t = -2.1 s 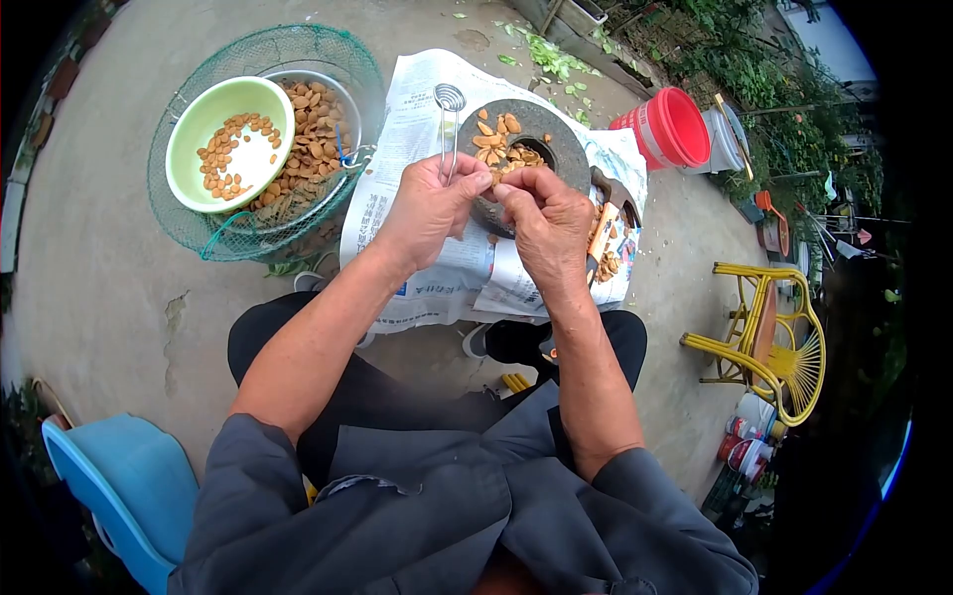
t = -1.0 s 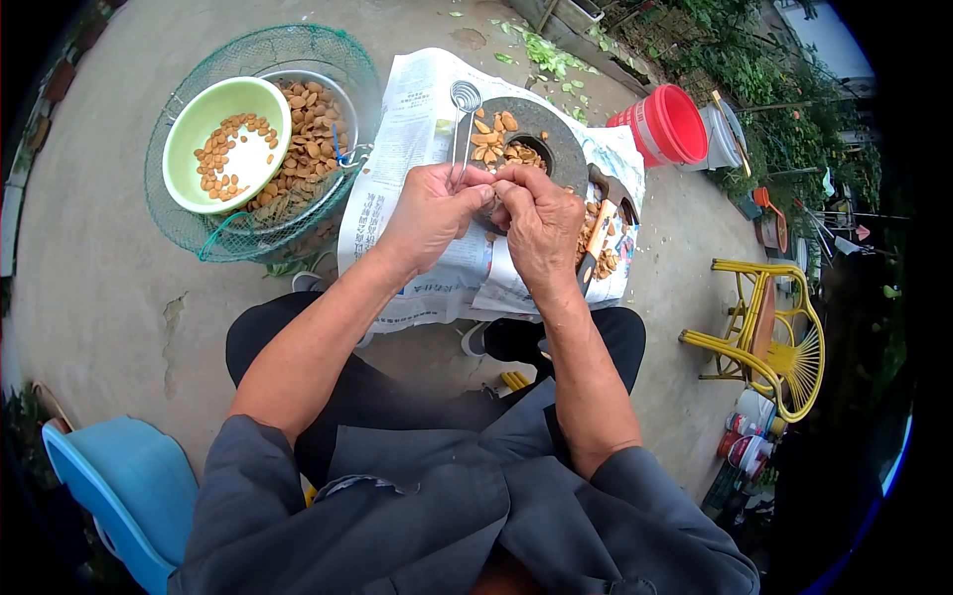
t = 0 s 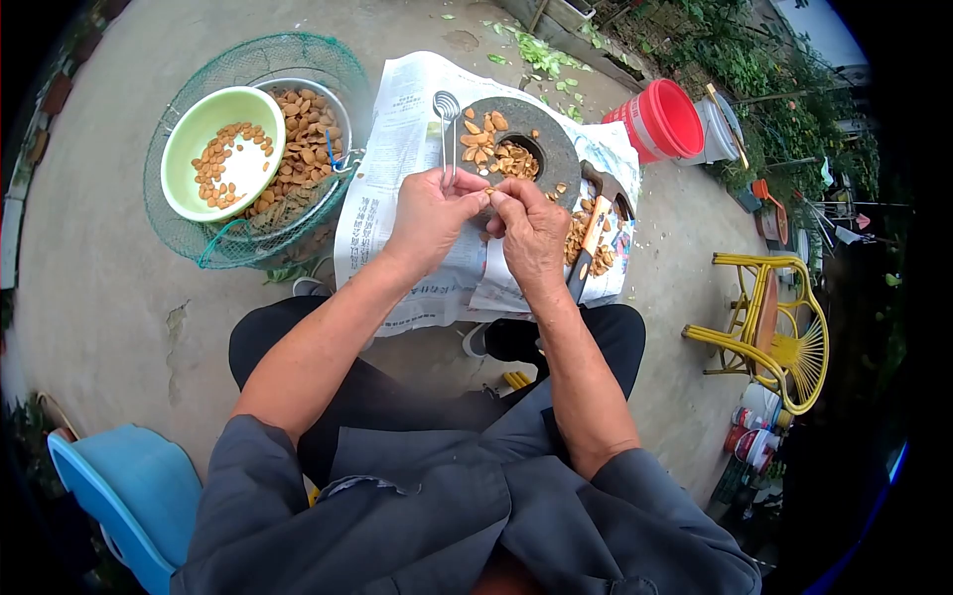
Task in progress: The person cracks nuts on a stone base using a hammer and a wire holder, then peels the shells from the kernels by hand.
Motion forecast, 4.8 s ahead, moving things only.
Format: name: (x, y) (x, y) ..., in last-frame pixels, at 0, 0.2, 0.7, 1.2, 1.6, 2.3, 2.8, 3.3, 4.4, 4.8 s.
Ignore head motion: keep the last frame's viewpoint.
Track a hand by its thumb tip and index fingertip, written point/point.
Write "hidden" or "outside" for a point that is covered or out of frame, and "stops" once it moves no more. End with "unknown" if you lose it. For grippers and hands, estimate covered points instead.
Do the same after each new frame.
claw hammer with orange and black handle: (591, 238) (591, 238) (593, 250) (596, 250) (601, 252) (604, 256) (606, 256) (585, 257) (578, 259) (569, 262)
coiled wire nut holder: (448, 129) (458, 125) (492, 164) (508, 154) (473, 113) (498, 185) (480, 199) (477, 200) (483, 208) (478, 208)
left hand: (490, 192)/(487, 184) (484, 192)/(480, 185) (478, 196)/(472, 191) (488, 182)/(482, 183) (450, 150)/(439, 185) (468, 230)/(467, 219) (445, 239)/(444, 217) (448, 241)/(444, 222) (451, 250)/(445, 231) (445, 249)/(440, 232)
right hand: (499, 198)/(494, 195) (540, 201)/(545, 191) (566, 285)/(590, 284) (568, 281)/(570, 277) (574, 276)/(575, 277) (577, 275)/(577, 274) (580, 276)/(583, 275) (568, 315)/(578, 308) (564, 321)/(573, 310) (556, 325)/(566, 314)

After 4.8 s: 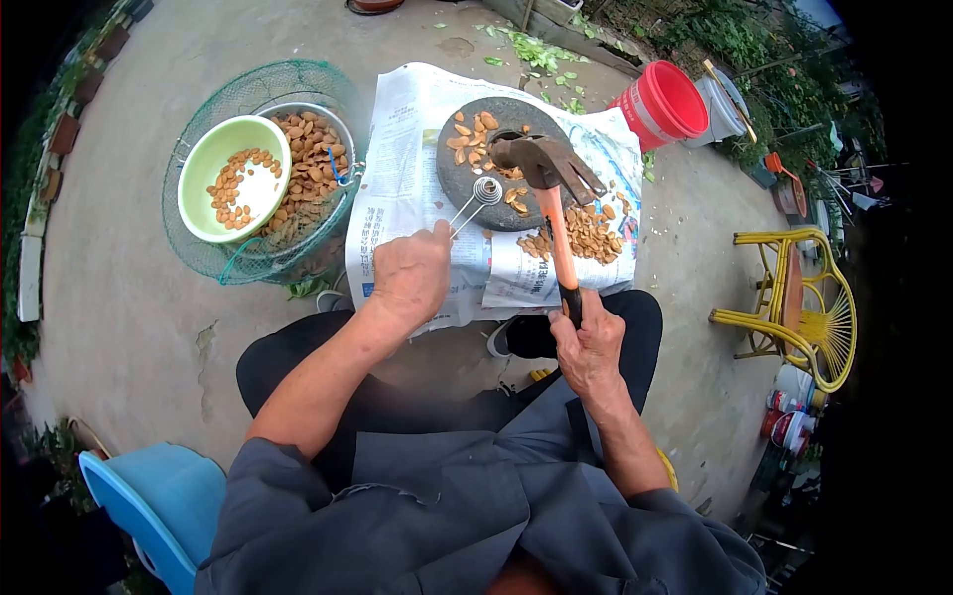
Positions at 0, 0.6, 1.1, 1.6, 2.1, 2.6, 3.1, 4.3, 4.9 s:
claw hammer with orange and black handle: (561, 247) (552, 247) (588, 247) (556, 234) (543, 241) stops
coiled wire nut holder: (474, 205) (475, 207) (440, 162) (416, 140) (404, 140) (409, 144) (410, 144) (398, 143) (399, 142)
left hand: (446, 248)/(441, 232) (444, 246)/(439, 232) (434, 208)/(431, 211) (417, 183)/(419, 203) (402, 179)/(409, 200) (407, 179)/(410, 201) (407, 178)/(412, 200) (393, 167)/(400, 185) (392, 165)/(400, 182)
right hand: (559, 312)/(567, 300) (558, 312)/(570, 310) (565, 285)/(570, 282) (543, 259)/(549, 254) (503, 195)/(496, 188) (513, 198)/(511, 191) (507, 195)/(508, 192) (490, 158)/(481, 144) (466, 142)/(464, 133)

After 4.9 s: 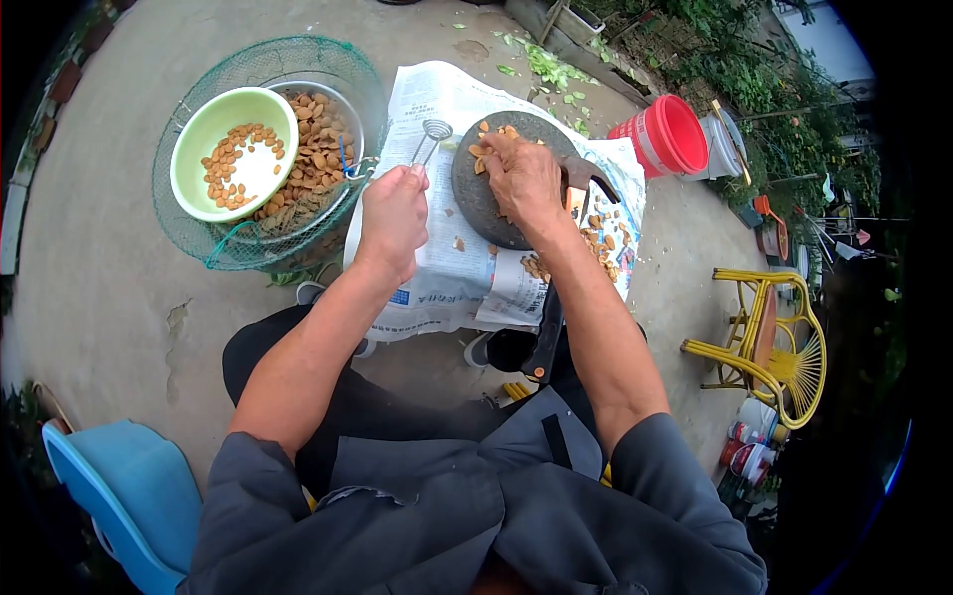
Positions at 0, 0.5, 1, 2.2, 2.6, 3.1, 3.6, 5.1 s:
claw hammer with orange and black handle: (573, 213) (573, 213) (573, 213) (573, 213) (573, 213) (573, 213) (573, 213) (716, 394)
coiled wire nut holder: (427, 144) (426, 145) (421, 136) hidden (408, 142) (396, 149) (402, 142) (565, 192)
brown nut kernel: hidden hidden hidden (495, 136) (503, 142) (397, 101) hidden hidden
right hand: (491, 155)/(490, 145) (504, 171)/(513, 176) (323, 106)/(323, 106) (506, 138)/(505, 136) (515, 138)/(514, 139) (396, 103)/(412, 110) (573, 215)/(590, 198) (635, 388)/(630, 376)

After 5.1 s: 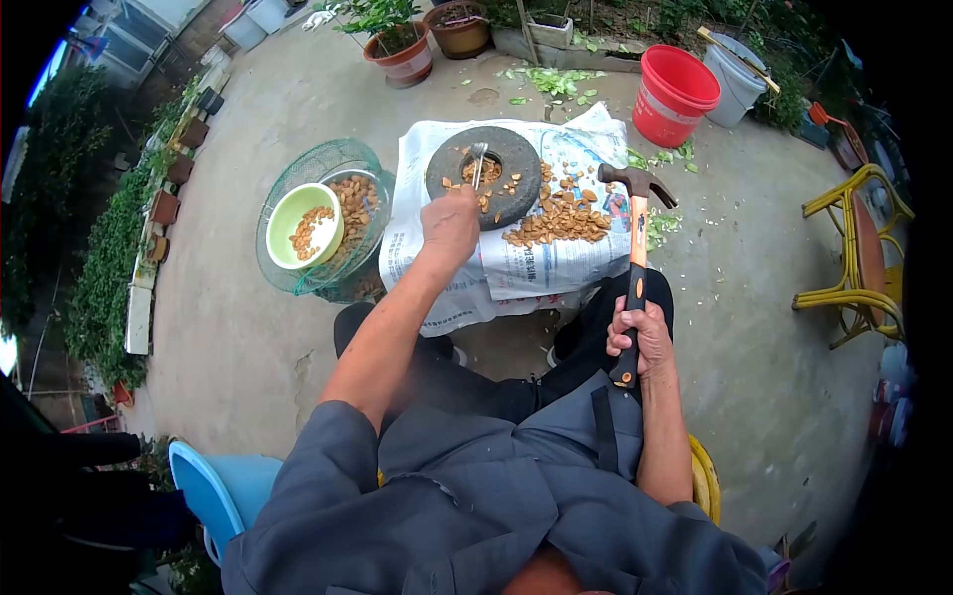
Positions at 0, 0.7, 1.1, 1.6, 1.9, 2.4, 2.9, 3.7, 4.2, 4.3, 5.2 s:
claw hammer with orange and black handle: (637, 260) (647, 258) (648, 257) (639, 244) (641, 246) (639, 245) (648, 250) (646, 249) (649, 248) stops
coiled wire nut holder: (478, 167) (437, 178) (480, 177) (471, 170) (452, 215) (464, 175) (470, 225) (507, 199) (495, 193) (476, 177) (466, 174)
left hand: (464, 206)/(464, 205) (440, 217)/(436, 221) (477, 219)/(476, 221) (465, 211)/(465, 212) (434, 267)/(437, 264) (450, 218)/(452, 218) (453, 258)/(443, 266) (475, 206)/(464, 212) (466, 206)/(456, 216) (452, 195)/(444, 205) (441, 188)/(438, 194)
right hand: (625, 315)/(622, 306) (635, 311)/(630, 303) (637, 313)/(632, 303) (637, 302)/(628, 293) (632, 306)/(626, 299) (634, 303)/(627, 298) (641, 306)/(635, 299) (644, 303)/(634, 295) stops

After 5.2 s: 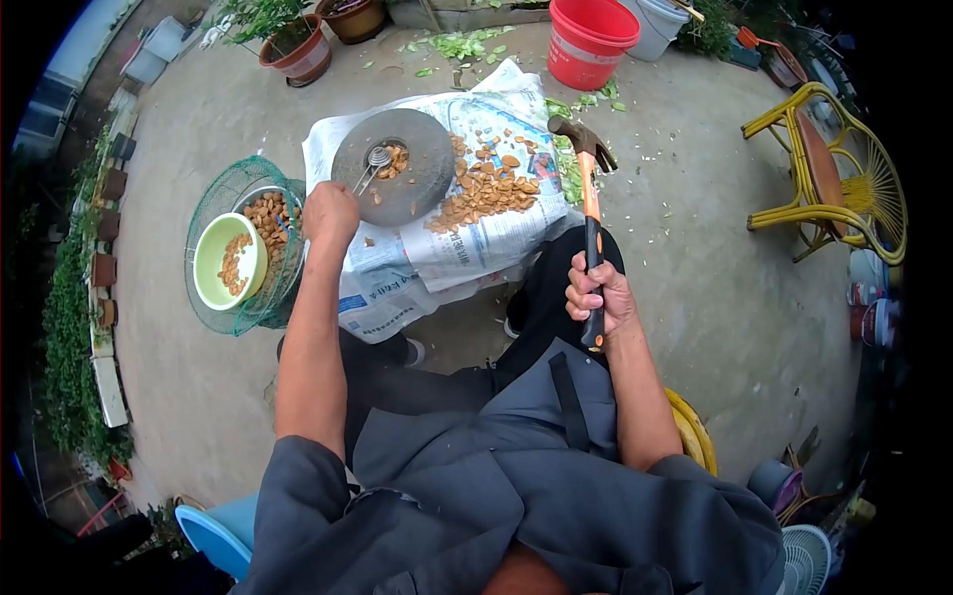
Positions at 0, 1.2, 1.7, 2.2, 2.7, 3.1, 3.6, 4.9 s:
claw hammer with orange and black handle: (591, 216) (612, 212) (584, 215) (567, 218) (418, 215) (450, 192) (452, 213) (415, 179)
coiled wire nut holder: (371, 170) (439, 104) (325, 166) (342, 200) (341, 211) (318, 199) (325, 183) (305, 181)
left hand: (347, 192)/(346, 198) (451, 134)/(451, 140) (339, 179)/(346, 185) (336, 234)/(337, 247) (349, 239)/(347, 252) (326, 229)/(333, 245) (349, 203)/(338, 191) (326, 201)/(328, 203)
right hand: (596, 272)/(584, 267) (616, 269)/(607, 264) (585, 273)/(577, 269) (561, 285)/(557, 274) (442, 280)/(453, 272) (454, 275)/(462, 266) (448, 273)/(450, 268) (392, 216)/(391, 188)

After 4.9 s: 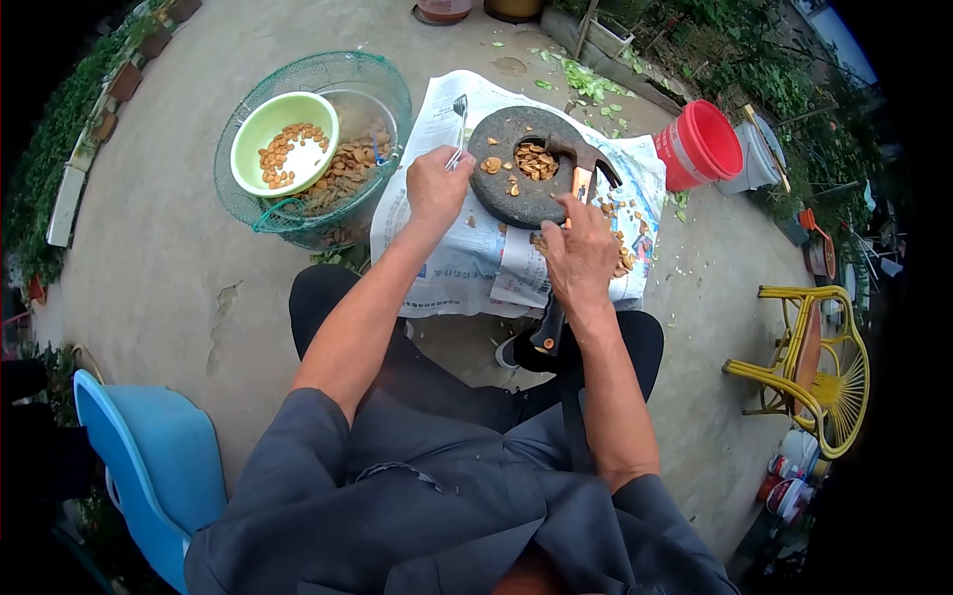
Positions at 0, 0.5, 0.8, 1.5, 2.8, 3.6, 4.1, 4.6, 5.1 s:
coiled wire nut holder: (459, 125) (455, 124) (464, 119) (467, 124) (465, 105) (458, 114) stops
left hand: (469, 160)/(464, 161) (470, 173)/(451, 178) (482, 160)/(460, 166) (471, 152)/(468, 160) (478, 155)/(460, 158) (468, 151)/(457, 159) (470, 153)/(448, 164) (475, 157)/(456, 163) (479, 156)/(474, 157)
right hand: (549, 227)/(563, 201) (494, 170)/(497, 160) (485, 166)/(498, 161) (485, 168)/(482, 167) (501, 158)/(491, 163) (489, 162)/(484, 156) (490, 164)/(487, 157) (497, 170)/(498, 156) (499, 167)/(500, 155)

